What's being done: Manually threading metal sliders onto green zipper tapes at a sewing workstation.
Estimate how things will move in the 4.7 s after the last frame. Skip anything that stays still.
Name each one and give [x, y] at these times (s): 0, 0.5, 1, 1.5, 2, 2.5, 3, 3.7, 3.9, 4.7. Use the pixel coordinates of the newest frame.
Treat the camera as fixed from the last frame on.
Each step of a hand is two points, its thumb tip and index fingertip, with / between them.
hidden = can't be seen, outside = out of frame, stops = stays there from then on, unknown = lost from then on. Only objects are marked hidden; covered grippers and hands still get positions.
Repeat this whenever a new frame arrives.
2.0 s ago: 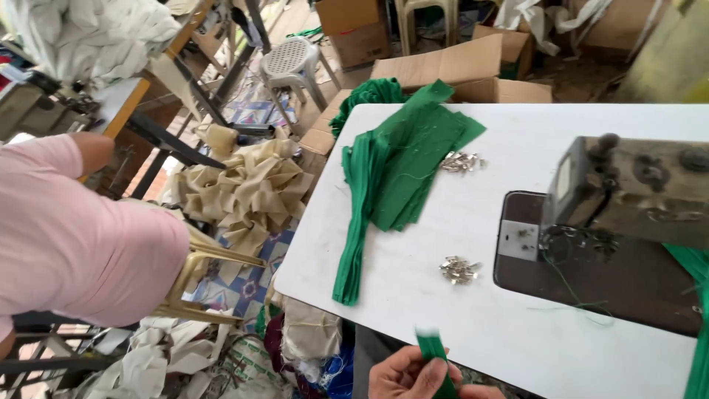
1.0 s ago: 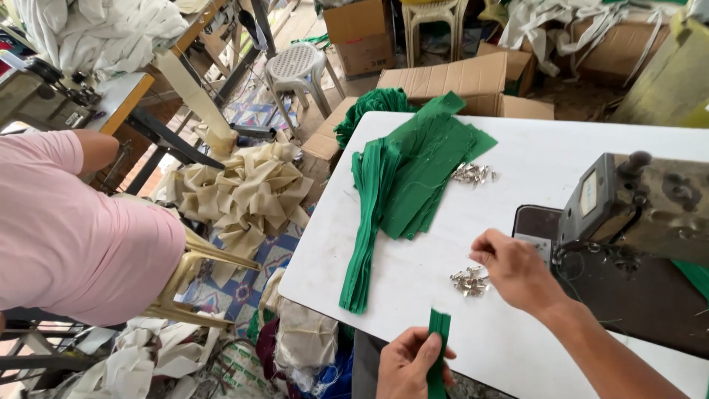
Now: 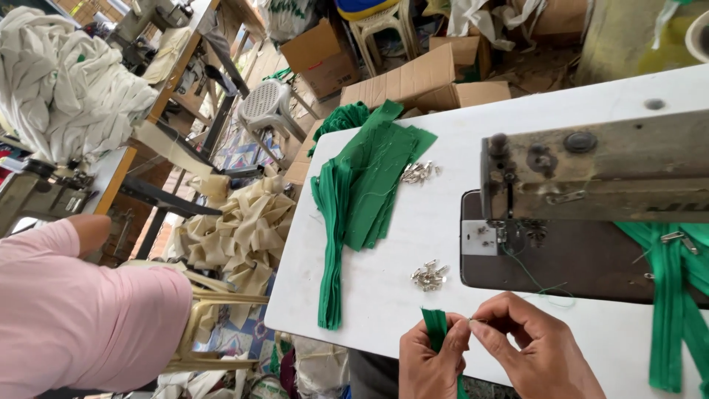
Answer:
green zipper tape: [441, 341] [464, 344] [481, 356] [469, 355] [471, 359] [472, 363] [461, 354] [461, 357] [460, 356] [469, 354]
small metal zipper slider: [472, 320] [528, 322] hidden hidden hidden hidden [503, 346] [503, 350] [503, 348] [496, 347]
left hand: [467, 317]/[468, 332] [483, 330]/[480, 339] [500, 371]/[490, 333] [469, 327]/[475, 331] [474, 338]/[474, 338] [472, 341]/[483, 337] [473, 349]/[473, 360] [475, 355]/[478, 364] [475, 356]/[477, 362] [477, 349]/[477, 352]
right hand: [476, 322]/[474, 327] [526, 331]/[526, 326] [499, 350]/[494, 344] [485, 340]/[480, 338] [483, 344]/[481, 348] [484, 343]/[484, 344] [512, 350]/[511, 334] [511, 352]/[514, 337] [512, 350]/[515, 335] [502, 346]/[507, 340]

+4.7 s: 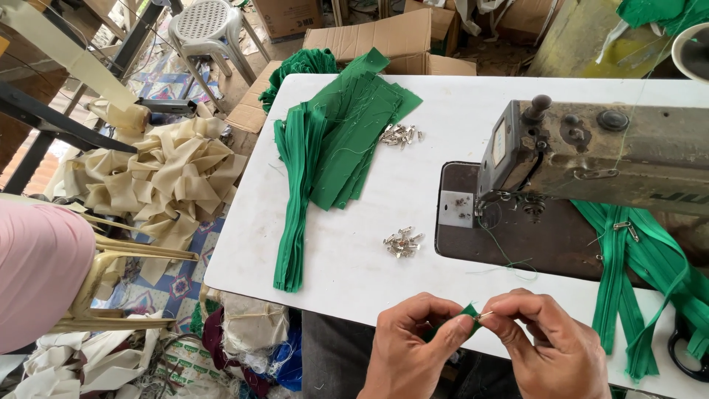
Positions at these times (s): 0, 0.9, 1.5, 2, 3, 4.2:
green zipper tape: [460, 323] [432, 343] [441, 333] [452, 329] [456, 338] [460, 347]
small metal zipper slider: [483, 316] [477, 342] [464, 319] [463, 324] [473, 325] hidden
left hand: [471, 317]/[466, 320] [462, 337]/[459, 345] [461, 323]/[454, 328] [460, 325]/[452, 331] [477, 331]/[467, 340] [453, 329]/[453, 330]
right hand: [490, 315]/[494, 309] [491, 351]/[493, 351] [470, 327]/[469, 320] [471, 329]/[465, 321] [483, 327]/[478, 327] [488, 336]/[486, 335]

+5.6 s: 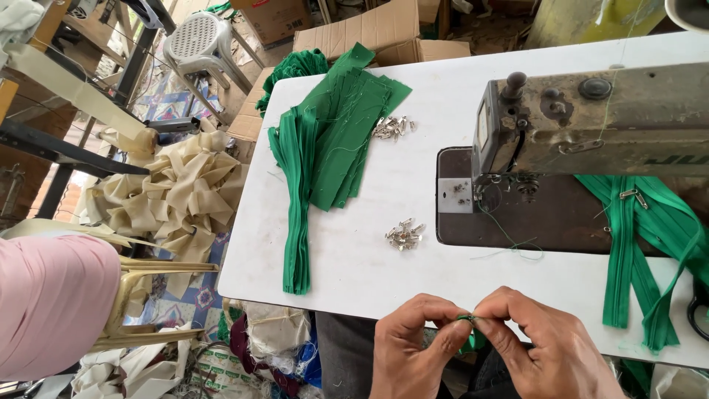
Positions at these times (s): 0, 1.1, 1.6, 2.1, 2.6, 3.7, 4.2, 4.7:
green zipper tape: [468, 332] [467, 335] [458, 342] [463, 345] [471, 331] [468, 321] [456, 323] [445, 325]
left hand: [466, 318]/[464, 317] [472, 320]/[472, 322] [475, 322]/[480, 325] [478, 334]/[476, 339] [472, 324]/[475, 314] [481, 328]/[461, 292] unknown
right hand: [479, 315]/[474, 326] [485, 329]/[482, 327] [486, 331]/[483, 333] [484, 337]/[483, 347] [492, 327]/[491, 335] [492, 312]/[490, 325] unknown

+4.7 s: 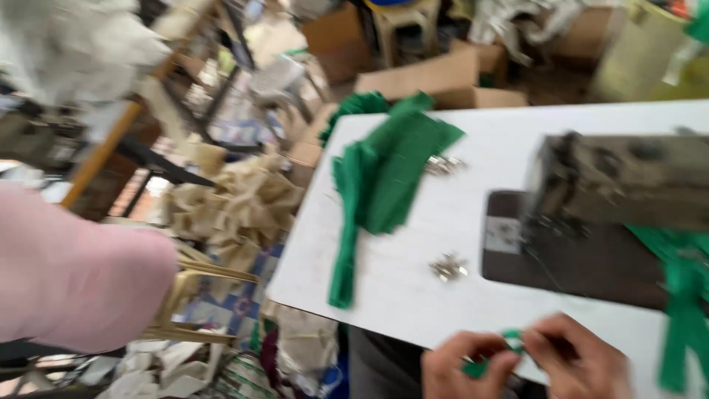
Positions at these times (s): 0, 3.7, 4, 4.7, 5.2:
green zipper tape: hidden [347, 257] [482, 353] [469, 380] [477, 384]
left hand: [515, 352]/[502, 345] [350, 254]/[352, 255] unknown
right hand: [524, 335]/[530, 341] [494, 333]/[475, 317] [459, 340]/[435, 350] [478, 360]/[480, 358] [487, 367]/[477, 368]

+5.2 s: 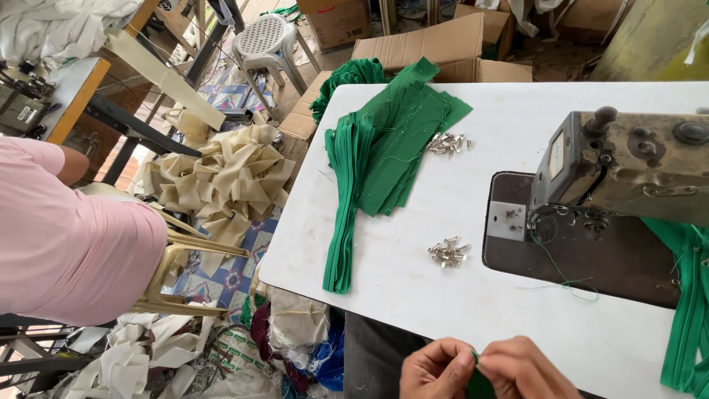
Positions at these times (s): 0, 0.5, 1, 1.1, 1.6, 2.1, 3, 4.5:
green zipper tape: [476, 377] [462, 367] [442, 364] [437, 364] [422, 356] [429, 313] [448, 323] [446, 326]
left hand: [471, 353]/[473, 361] [460, 350]/[463, 347] [444, 347]/[447, 339] [436, 349]/[437, 337] [421, 338]/[420, 332] [432, 312]/[430, 303] [458, 323]/[454, 295] [461, 323]/[452, 298]
right hand: [488, 361]/[478, 361] [470, 347]/[474, 354] [466, 274]/[462, 269] [455, 251]/[454, 250] [428, 246]/[434, 248] [467, 289]/[472, 296] [488, 313]/[483, 326] [484, 314]/[479, 326]

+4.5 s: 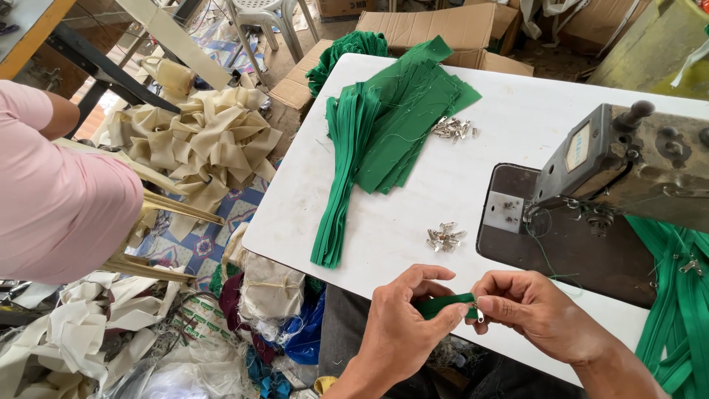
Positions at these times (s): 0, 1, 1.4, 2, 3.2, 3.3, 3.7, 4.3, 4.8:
right hand: [482, 298]/[473, 309] [486, 313]/[474, 298] [490, 310]/[488, 315] [488, 313]/[482, 323] [484, 312]/[483, 325] [483, 312]/[482, 324] [481, 315]/[480, 328] [482, 317]/[475, 322] [484, 319]/[479, 315]

